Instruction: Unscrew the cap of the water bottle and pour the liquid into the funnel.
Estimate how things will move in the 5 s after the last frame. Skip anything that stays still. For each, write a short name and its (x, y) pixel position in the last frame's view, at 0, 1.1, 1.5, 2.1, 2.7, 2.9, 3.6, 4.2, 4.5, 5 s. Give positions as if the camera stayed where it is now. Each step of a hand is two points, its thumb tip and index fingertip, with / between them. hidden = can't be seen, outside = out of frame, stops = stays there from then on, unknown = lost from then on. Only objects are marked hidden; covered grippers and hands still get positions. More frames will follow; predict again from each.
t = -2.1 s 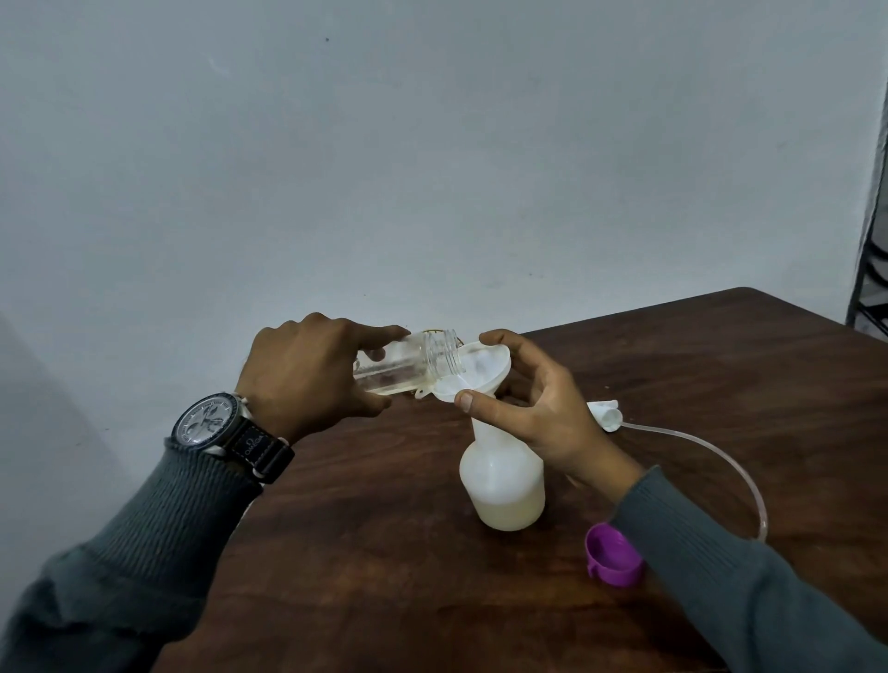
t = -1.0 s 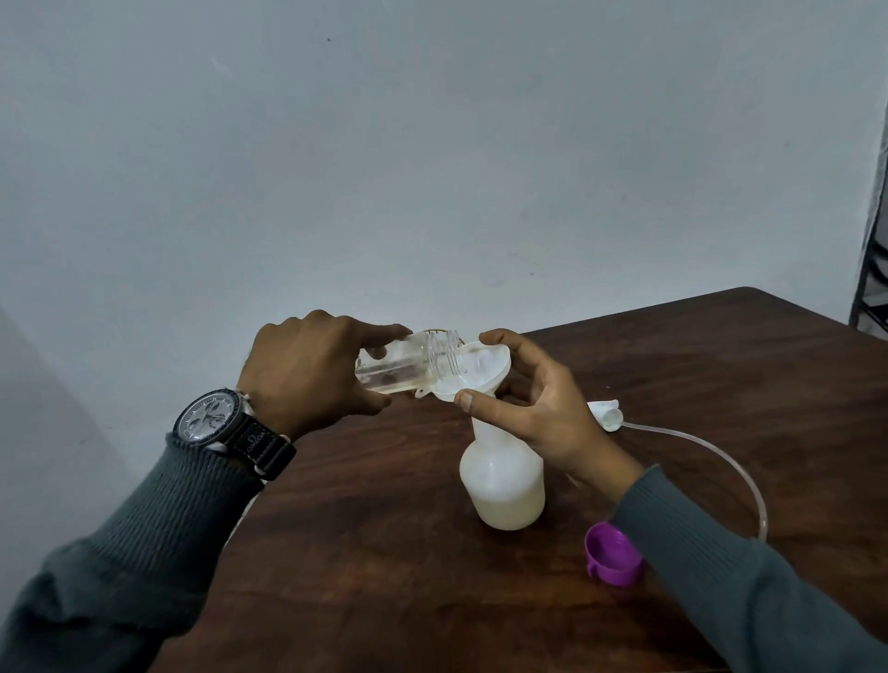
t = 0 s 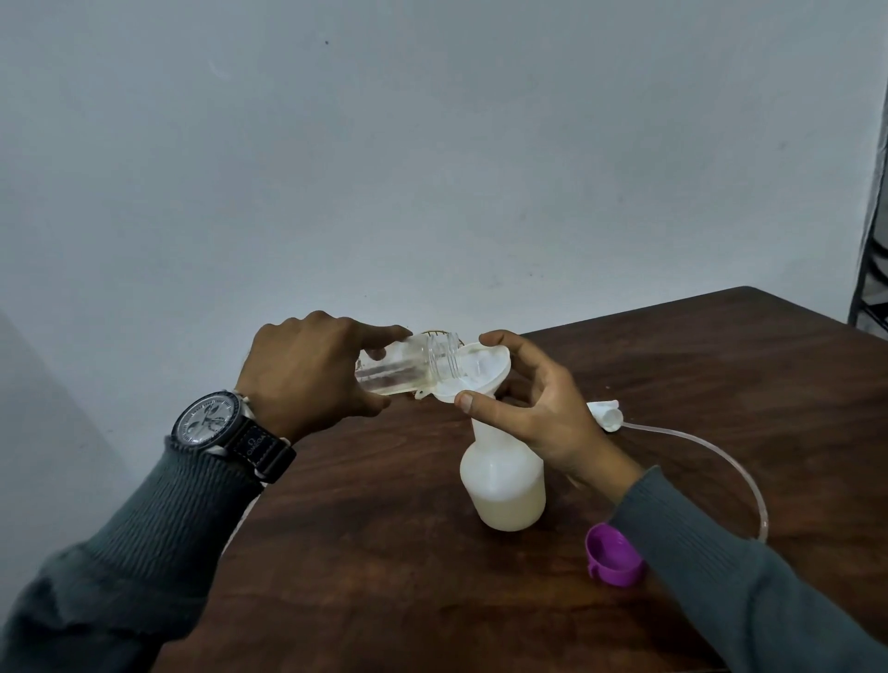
clear water bottle: (369, 370) (372, 369) (373, 366) (386, 354) (368, 302) (372, 295) (384, 382) (390, 452) (401, 473) (441, 496)
left hand: (393, 387)/(414, 319) (392, 377)/(418, 313) (394, 374)/(421, 308) (404, 349)/(442, 294) (387, 340)/(442, 308) (392, 335)/(448, 309) (427, 394)/(392, 346) (419, 430)/(384, 407) (431, 457)/(391, 423) (479, 501)/(439, 443)
right hand: (460, 401)/(477, 346) (461, 401)/(479, 344) (462, 402)/(479, 344) (466, 400)/(482, 343) (462, 402)/(477, 334) (461, 404)/(480, 330) (461, 401)/(485, 327) (468, 410)/(500, 330) (478, 410)/(483, 353) (558, 510)/(572, 447)

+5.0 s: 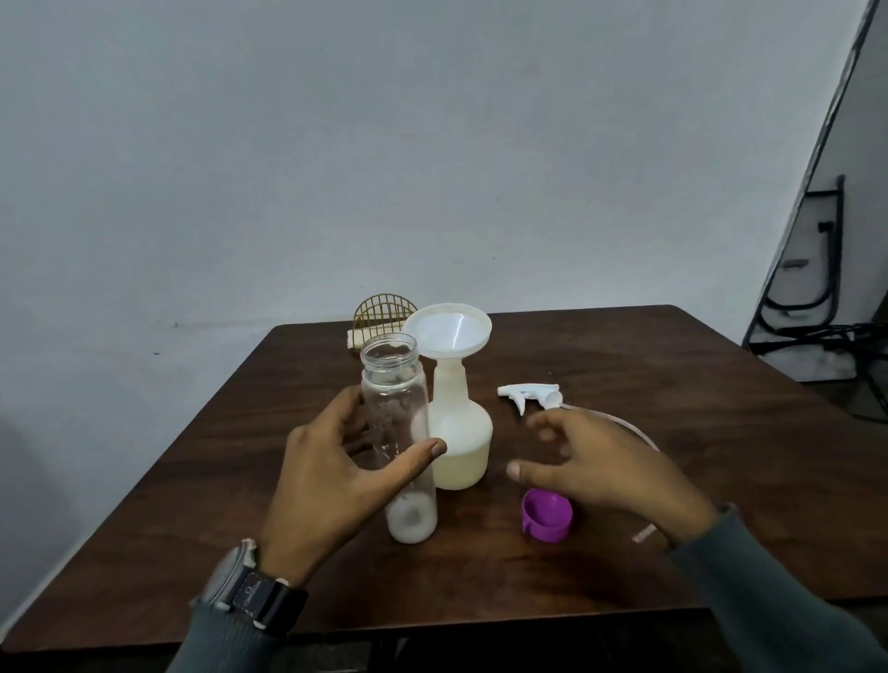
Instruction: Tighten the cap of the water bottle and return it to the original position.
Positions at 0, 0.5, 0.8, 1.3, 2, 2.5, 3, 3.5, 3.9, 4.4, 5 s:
clear water bottle: (402, 443) (450, 460) (466, 463) (479, 466) (476, 467) (476, 468) (478, 467) (478, 466) (476, 468) (477, 470) (483, 475)
purple bottle cap: (547, 515) (543, 504) (543, 505) (488, 324) (475, 365) (476, 371) (474, 375) (478, 378) (475, 373) (478, 377) (485, 379)
left hand: (441, 450)/(406, 393) (486, 470)/(449, 408) (502, 473)/(465, 408) (514, 475)/(477, 408) (510, 473)/(477, 407) (507, 472)/(481, 417) (510, 476)/(478, 410) (509, 477)/(477, 409) (504, 477)/(479, 420) (508, 475)/(480, 411) (512, 477)/(495, 408)
right hand: (504, 470)/(520, 417) (508, 527)/(504, 480) (522, 534)/(507, 466) (485, 350)/(495, 294) (462, 388)/(484, 348) (448, 414)/(452, 304) (487, 364)/(496, 299) (510, 351)/(507, 293) (463, 387)/(482, 308) (478, 398)/(490, 327) (465, 412)/(491, 343)

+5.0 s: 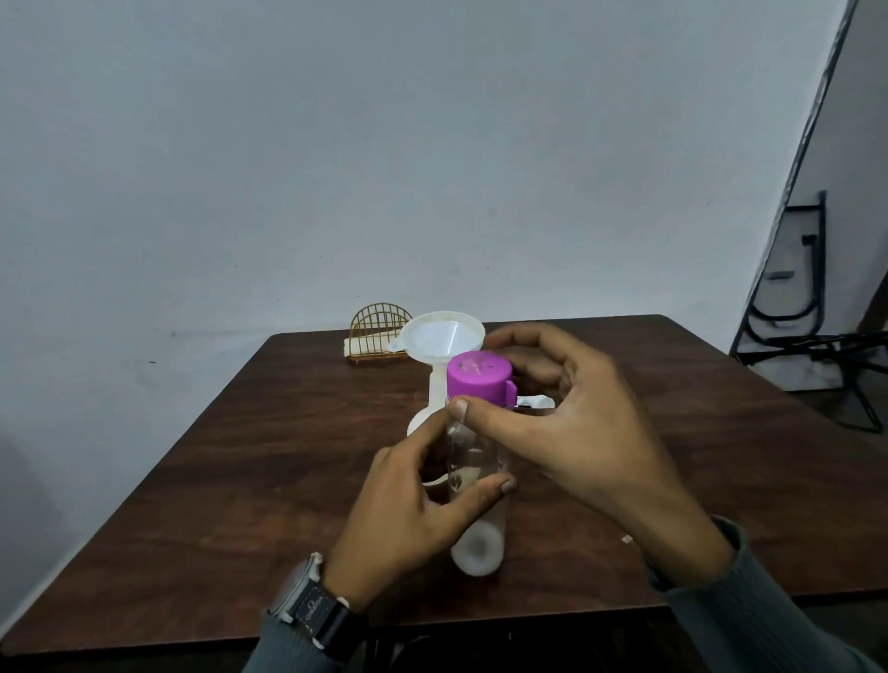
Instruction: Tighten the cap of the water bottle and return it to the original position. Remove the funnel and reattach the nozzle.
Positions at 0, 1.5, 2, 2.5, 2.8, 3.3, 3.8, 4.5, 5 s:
clear water bottle: (477, 470) (486, 266) (485, 277) (494, 278) stops
purple bottle cap: (479, 379) (505, 230) (496, 241) stops
white plastic funnel: (443, 339) (443, 339) (443, 339) (443, 339) (443, 339) (440, 334) (455, 306) (456, 324) (462, 329)
right hand: (460, 413)/(484, 347) (491, 250)/(510, 213) (483, 270)/(509, 229) (486, 261)/(533, 213) (480, 229)/(509, 190) (418, 365)/(432, 274) (435, 325)/(465, 251) (437, 337)/(470, 261) (448, 354)/(462, 270)

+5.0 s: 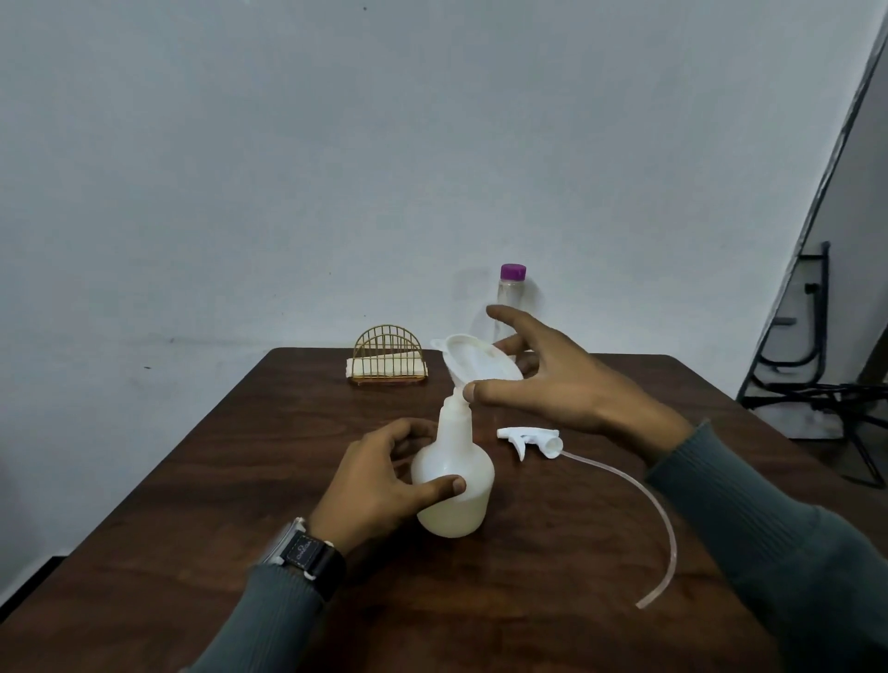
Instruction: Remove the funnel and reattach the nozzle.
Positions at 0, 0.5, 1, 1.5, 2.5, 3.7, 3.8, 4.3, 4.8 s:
white plastic funnel: (479, 366) (511, 359) (565, 340) (552, 341) (546, 358) stops
white spray nozzle with tube: (531, 440) (531, 440) (531, 440) (531, 440) (531, 440) (494, 168) (480, 155) (462, 146) (448, 157)
left hand: (466, 485)/(442, 427) (463, 484)/(444, 426) (464, 472)/(446, 415) (466, 451)/(452, 403) (462, 450)/(450, 402) (485, 457)/(450, 385) (493, 453)/(458, 382) (487, 426)/(460, 373) (492, 432)/(466, 378)
right hand: (464, 393)/(481, 303) (512, 374)/(479, 306) (548, 364)/(585, 336) (535, 355)/(575, 349) (516, 387)/(538, 392) (516, 171)/(527, 164) (503, 160)/(517, 152) (481, 149)/(497, 137) (468, 159)/(482, 146)

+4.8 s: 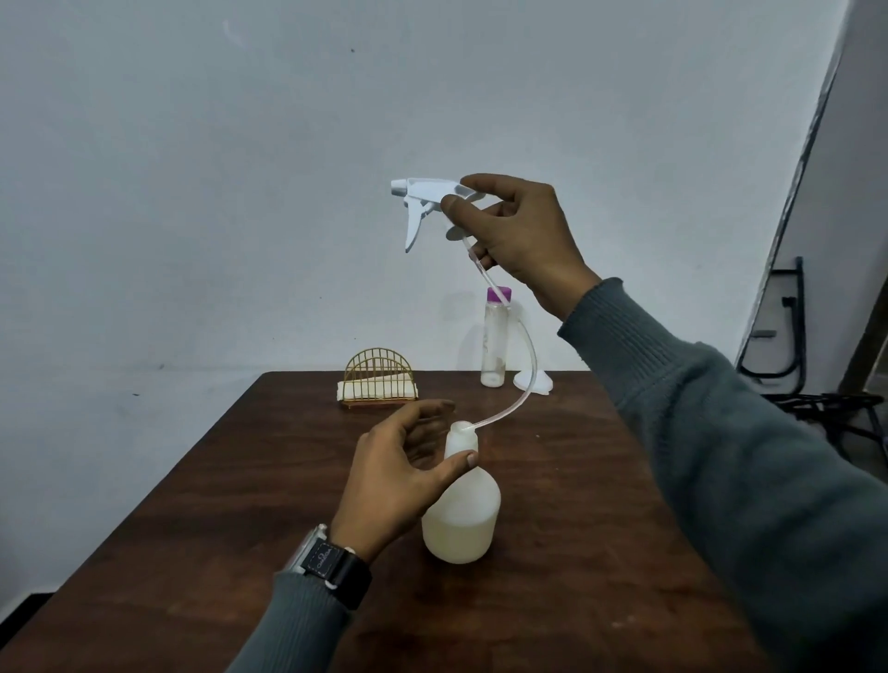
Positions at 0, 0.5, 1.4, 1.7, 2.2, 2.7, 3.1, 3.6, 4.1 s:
white spray nozzle with tube: (431, 196) (414, 195) (477, 287) (457, 370) (458, 388) (463, 389) stops
left hand: (478, 455)/(453, 402) (474, 458)/(445, 398) (467, 467)/(444, 417) (468, 464)/(443, 418) (473, 473)/(427, 410) (470, 473)/(409, 399) stops
right hand: (451, 198)/(464, 184) (429, 216)/(444, 207) (480, 316)/(504, 303) (459, 399)/(466, 367) (460, 423)/(461, 372) (433, 434)/(483, 358) (450, 433)/(484, 355) (436, 427)/(485, 353) (429, 434)/(487, 346)

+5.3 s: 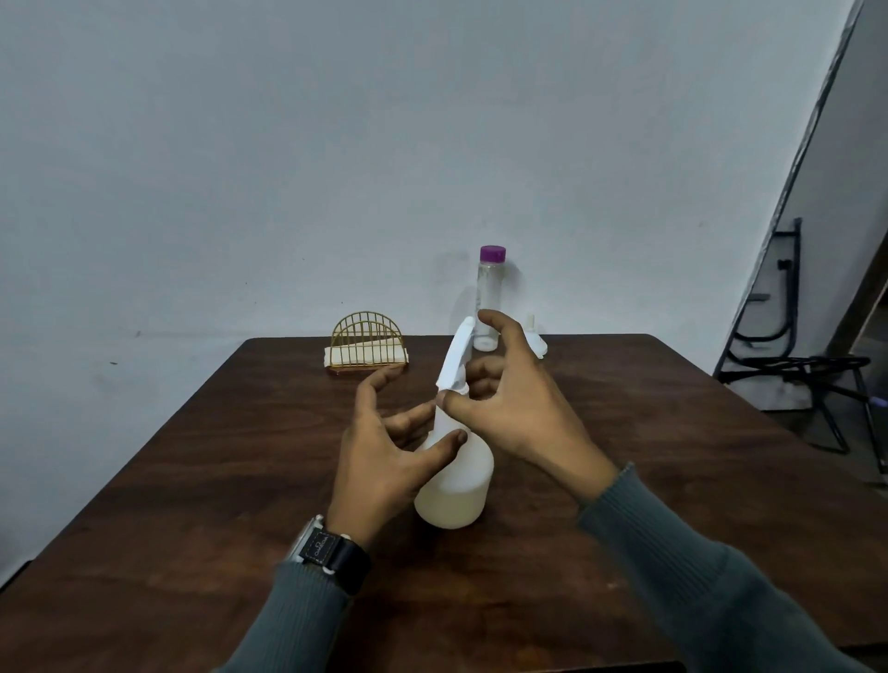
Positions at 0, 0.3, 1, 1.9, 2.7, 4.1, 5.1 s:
white spray nozzle with tube: (457, 355) (456, 355) (455, 355) (456, 360) (459, 366) (463, 378) (458, 390)
left hand: (466, 443)/(406, 369) (465, 442)/(405, 368) (464, 441)/(406, 367) (470, 458)/(416, 379) (499, 457)/(418, 374) (522, 465)/(418, 377) (515, 454)/(457, 433)
right hand: (439, 394)/(479, 309) (416, 401)/(475, 313) (440, 394)/(475, 304) (466, 402)/(453, 337) (479, 404)/(460, 355) (479, 405)/(476, 376) (484, 432)/(473, 383)

